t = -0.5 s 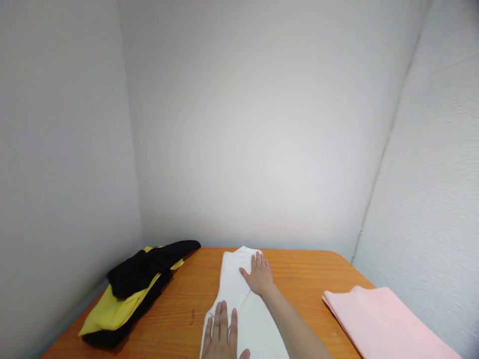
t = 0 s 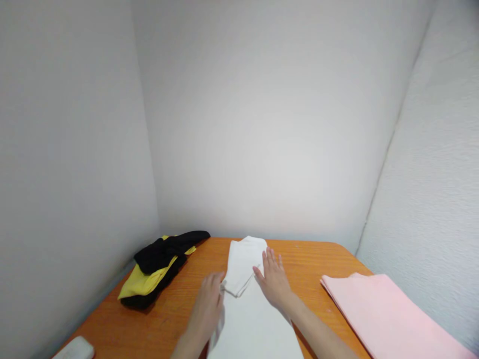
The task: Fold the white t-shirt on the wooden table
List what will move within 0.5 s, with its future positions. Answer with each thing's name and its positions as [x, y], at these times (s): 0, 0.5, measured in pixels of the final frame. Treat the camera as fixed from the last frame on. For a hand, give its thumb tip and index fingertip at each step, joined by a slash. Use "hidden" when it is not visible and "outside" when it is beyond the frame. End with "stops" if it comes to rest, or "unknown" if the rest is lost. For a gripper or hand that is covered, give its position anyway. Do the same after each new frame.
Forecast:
white t-shirt: [251, 308] [253, 324]
left hand: [221, 293]/[225, 277] [216, 291]/[217, 294]
right hand: [255, 269]/[264, 253] [264, 346]/[268, 306]

